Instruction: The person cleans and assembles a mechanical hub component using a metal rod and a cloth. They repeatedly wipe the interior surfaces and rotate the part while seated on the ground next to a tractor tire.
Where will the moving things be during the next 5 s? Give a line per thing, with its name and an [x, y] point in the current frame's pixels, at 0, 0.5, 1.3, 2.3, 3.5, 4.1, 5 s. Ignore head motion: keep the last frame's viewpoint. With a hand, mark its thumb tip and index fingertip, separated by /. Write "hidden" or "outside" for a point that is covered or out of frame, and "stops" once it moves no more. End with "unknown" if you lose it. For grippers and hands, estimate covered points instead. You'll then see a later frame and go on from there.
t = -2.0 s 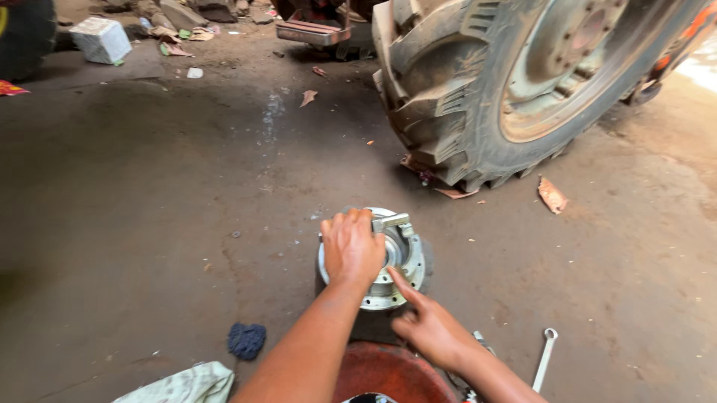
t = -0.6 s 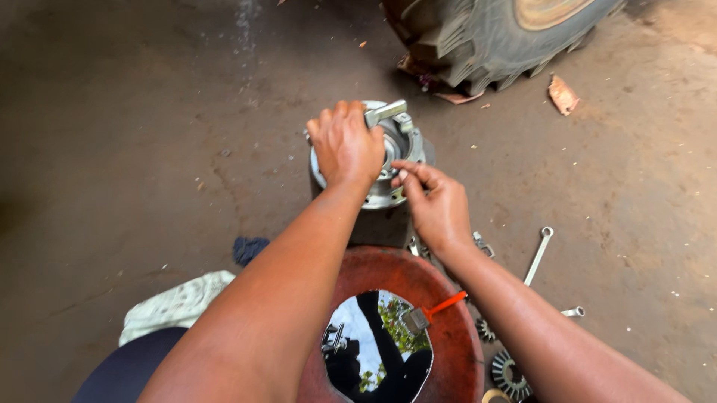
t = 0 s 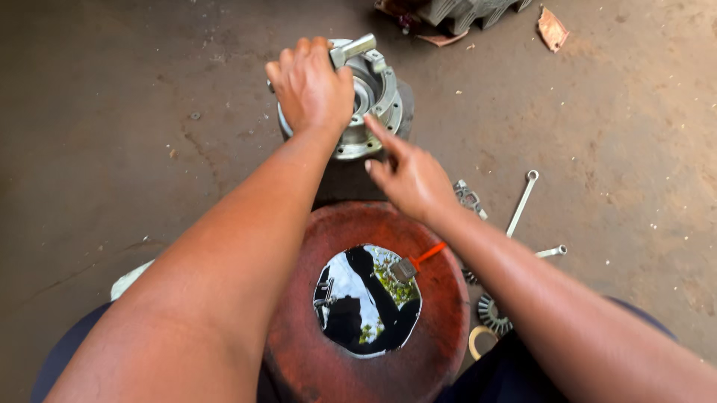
round silver metal hub housing: [343, 100] [341, 106] [344, 114] [346, 108] [346, 119] [347, 118] [353, 99]
large hex-head steel bolt: [353, 49] [349, 56] [352, 63] [353, 56] [358, 71] [352, 70] [335, 39]
left hand: [346, 73]/[325, 52] [343, 77]/[326, 59] [339, 73]/[320, 53] [339, 71]/[324, 50] [350, 84]/[334, 68] [345, 86]/[329, 68] [335, 59]/[315, 48]
right hand: [374, 173]/[371, 119] [369, 162]/[361, 119] [366, 173]/[356, 113] [366, 168]/[360, 114] [384, 114]/[382, 104] [385, 106]/[387, 103] [397, 76]/[396, 68]

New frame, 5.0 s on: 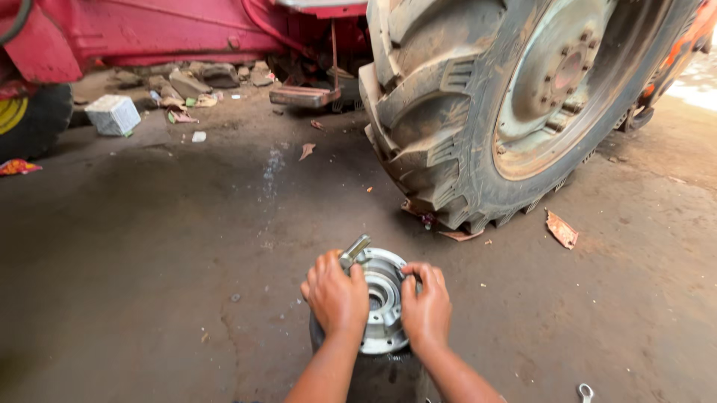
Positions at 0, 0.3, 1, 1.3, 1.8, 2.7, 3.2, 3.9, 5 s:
large hex-head steel bolt: [355, 250] [360, 251] [380, 259] [379, 270] [369, 258] [371, 259] [368, 267] [373, 270] [366, 266]
left hand: [355, 266]/[338, 256] [358, 269]/[344, 258] [369, 278]/[355, 256] [368, 287]/[356, 264] [363, 273]/[345, 255] [364, 278]/[346, 263] [362, 281]/[346, 263] stops
right hand: [410, 280]/[408, 272] [408, 302]/[402, 295] [381, 353]/[380, 316] [384, 376]/[380, 309] [382, 388]/[378, 309] [380, 395]/[376, 316] [382, 391]/[379, 311] [390, 395]/[384, 317] [365, 393]/[380, 320]

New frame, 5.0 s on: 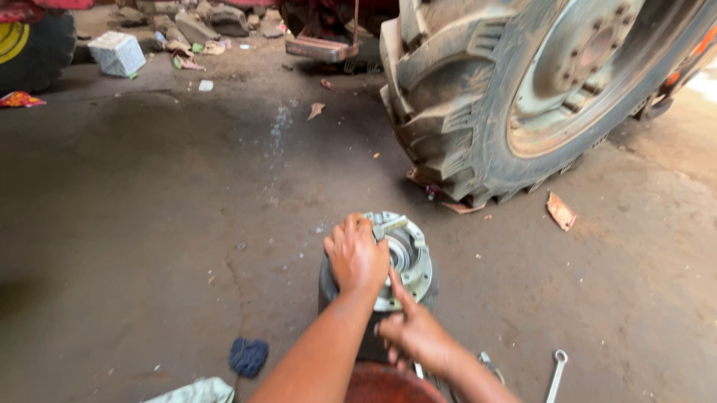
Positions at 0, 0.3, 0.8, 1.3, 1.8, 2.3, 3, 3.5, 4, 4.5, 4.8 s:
right hand: [382, 340]/[399, 278] [386, 336]/[396, 277] [400, 350]/[400, 282] [389, 342]/[398, 270] [392, 341]/[399, 272] [389, 347]/[402, 273] [395, 307]/[395, 277] [399, 298]/[393, 277] [391, 332]/[399, 266] [392, 339]/[400, 272] [393, 343]/[400, 274]

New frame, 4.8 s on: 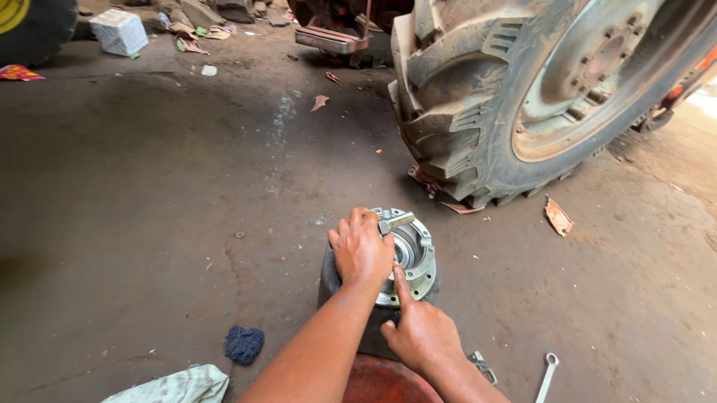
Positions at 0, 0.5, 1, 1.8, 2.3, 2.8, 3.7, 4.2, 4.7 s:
round silver metal hub housing: [385, 256] [388, 260] [386, 257] [391, 258] [387, 256] [389, 257] [391, 260] [400, 254] [394, 244]
large hex-head steel bolt: [395, 222] [399, 224] [397, 221] [402, 223] [397, 220] [399, 221] [401, 221] [402, 222] [398, 259]
left hand: [389, 236]/[375, 220] [388, 235]/[375, 216] [390, 238]/[377, 222] [390, 237]/[375, 217] [390, 236]/[376, 219] [391, 237]/[375, 220] [392, 236]/[376, 216] [391, 237]/[382, 212] [392, 277]/[386, 249]
right hand: [396, 337]/[405, 269] [391, 337]/[401, 263] [397, 332]/[403, 265] [394, 341]/[406, 271] [390, 338]/[404, 269] [392, 337]/[405, 268] [389, 337]/[405, 264] [395, 324]/[410, 254] [396, 295]/[402, 262]

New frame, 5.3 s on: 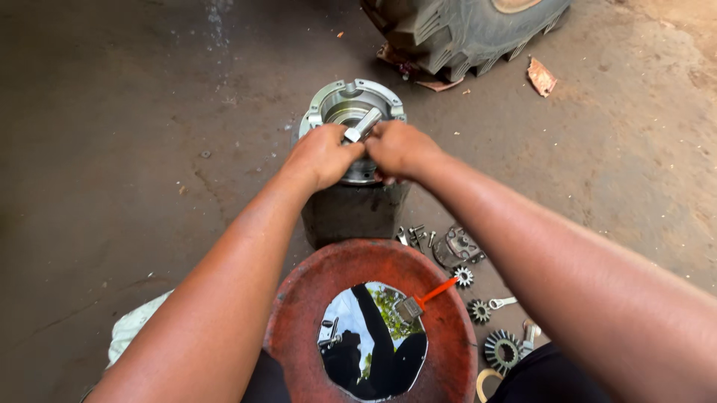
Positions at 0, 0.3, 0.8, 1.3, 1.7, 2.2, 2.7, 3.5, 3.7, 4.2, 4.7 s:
large hex-head steel bolt: [362, 125] [363, 119] [343, 104] [345, 114] [349, 119] [348, 138] [350, 141] [349, 129] [349, 125] [348, 127] [349, 136]
left hand: [359, 147]/[351, 137] [360, 144]/[349, 137] [347, 127]/[336, 119] [349, 135]/[336, 117] [353, 136]/[339, 119] [357, 145]/[341, 133] [357, 148]/[342, 131] [356, 136]/[338, 117] [356, 135]/[338, 115] [353, 136]/[337, 118] [356, 144]/[339, 127]
right hand: [370, 138]/[371, 144] [370, 140]/[370, 146] [375, 159]/[373, 150] [372, 165]/[377, 153] [377, 193]/[376, 144] [376, 204]/[378, 140] [380, 208]/[376, 138] [372, 200]/[375, 129] [374, 204]/[374, 133] stops

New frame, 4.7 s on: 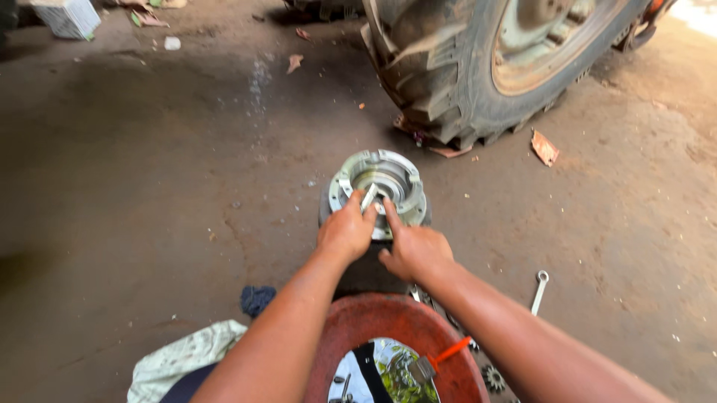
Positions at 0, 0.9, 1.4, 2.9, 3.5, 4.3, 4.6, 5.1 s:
right hand: [386, 261]/[392, 199] [387, 265]/[391, 205] [387, 267]/[392, 205] [383, 274]/[392, 208] [390, 255]/[388, 208] [389, 267]/[392, 262] [393, 269]/[393, 262] [394, 231]/[389, 214]

